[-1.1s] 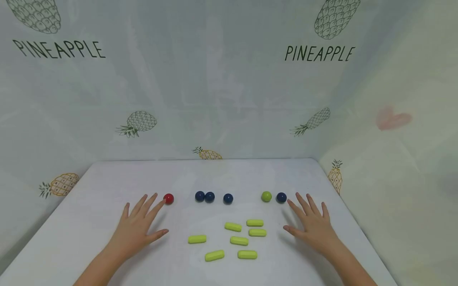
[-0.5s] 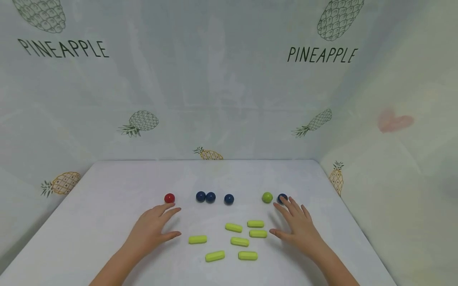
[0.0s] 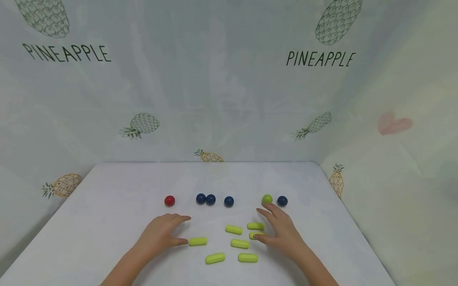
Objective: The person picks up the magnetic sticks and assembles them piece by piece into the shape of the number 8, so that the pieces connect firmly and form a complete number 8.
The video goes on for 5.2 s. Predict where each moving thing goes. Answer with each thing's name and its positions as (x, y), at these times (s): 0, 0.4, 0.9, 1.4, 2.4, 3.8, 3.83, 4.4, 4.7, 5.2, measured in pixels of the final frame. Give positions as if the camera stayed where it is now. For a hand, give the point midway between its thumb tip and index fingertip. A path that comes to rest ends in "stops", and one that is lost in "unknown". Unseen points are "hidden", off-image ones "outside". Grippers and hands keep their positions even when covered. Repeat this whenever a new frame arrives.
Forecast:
lime green magnetic stick: (198, 241) (198, 241) (198, 241) (198, 240) (197, 223) (200, 213) stops
left hand: (188, 236) (192, 242) (193, 247) (195, 249) (195, 229) (199, 217) stops
right hand: (258, 226) (242, 230) (229, 236) (219, 241) (209, 225) (211, 200) stops

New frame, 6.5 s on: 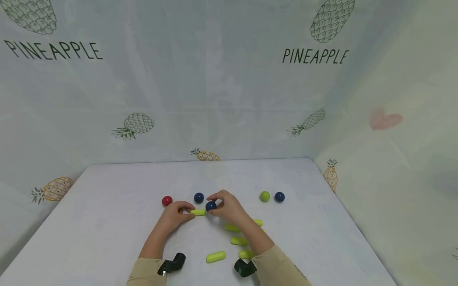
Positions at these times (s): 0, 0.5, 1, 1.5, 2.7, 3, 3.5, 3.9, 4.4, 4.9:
red magnetic ball: (167, 201) (167, 201) (167, 201) (167, 201) (167, 202) (167, 201) (167, 201) (167, 202) (172, 204) (177, 205)
left hand: (194, 216) (193, 216) (193, 215) (194, 215) (169, 207) (168, 205) (167, 205) (167, 205) (172, 208) (178, 209)

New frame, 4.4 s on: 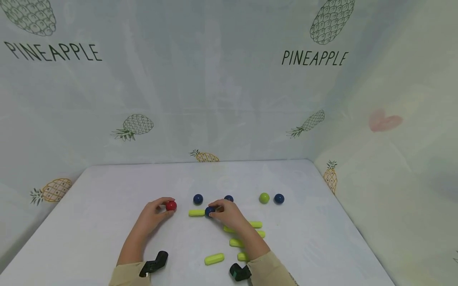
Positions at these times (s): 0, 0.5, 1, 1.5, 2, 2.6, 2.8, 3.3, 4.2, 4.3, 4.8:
red magnetic ball: (171, 206) (176, 207) (181, 211) stops
left hand: (171, 209) (177, 210) (183, 215) stops
right hand: (208, 213) (209, 213) (209, 214) (208, 214) (208, 214) (209, 223) (208, 229) (207, 239) (211, 264) stops

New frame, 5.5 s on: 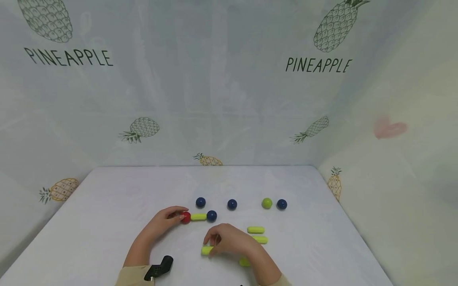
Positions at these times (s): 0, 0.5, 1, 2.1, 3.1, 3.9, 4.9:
lime green magnetic stick: (209, 250) (201, 242) (195, 239) (189, 233) (185, 232) stops
right hand: (207, 256) (197, 245) (191, 241) (186, 232) (182, 231) (183, 231) (197, 210)

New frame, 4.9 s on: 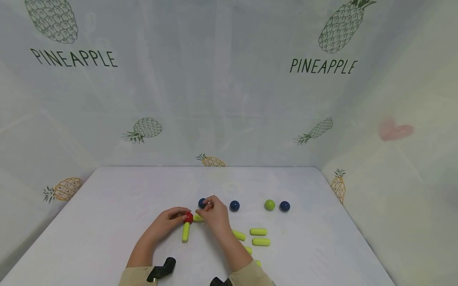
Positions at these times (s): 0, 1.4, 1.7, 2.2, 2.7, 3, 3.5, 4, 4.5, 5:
dark blue magnetic ball: (203, 203) (202, 203) (203, 203) (202, 206) (202, 210) (202, 215) (199, 225) (195, 232) (193, 239) (191, 241)
right hand: (199, 211) (202, 205) (202, 206) (201, 208) (201, 213) (201, 218) (197, 228) (192, 236) (190, 244) (187, 246)

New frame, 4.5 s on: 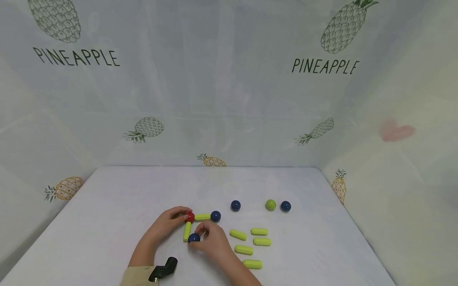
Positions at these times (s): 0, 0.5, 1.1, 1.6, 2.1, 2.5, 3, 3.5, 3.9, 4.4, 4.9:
lime green magnetic stick: (203, 217) (203, 217) (203, 217) (203, 217) (203, 217) (204, 214) (205, 207) (207, 201) stops
dark blue magnetic ball: (215, 216) (215, 216) (215, 216) (215, 216) (215, 216) (216, 212) (218, 206) (220, 200) stops
red magnetic ball: (190, 217) (190, 217) (190, 217) (190, 217) (190, 216) (191, 213) (193, 207) (196, 200) stops
lime green magnetic stick: (188, 231) (188, 231) (188, 231) (188, 231) (188, 231) (189, 226) (191, 218) (194, 211) stops
dark blue magnetic ball: (194, 238) (193, 241) (188, 245) (187, 245) (186, 245) (187, 241) (188, 231) (191, 223) stops
right hand: (191, 243) (189, 246) (185, 250) (186, 250) (186, 252) (188, 247) (190, 238) (193, 230) (194, 229) (202, 229) (215, 229)

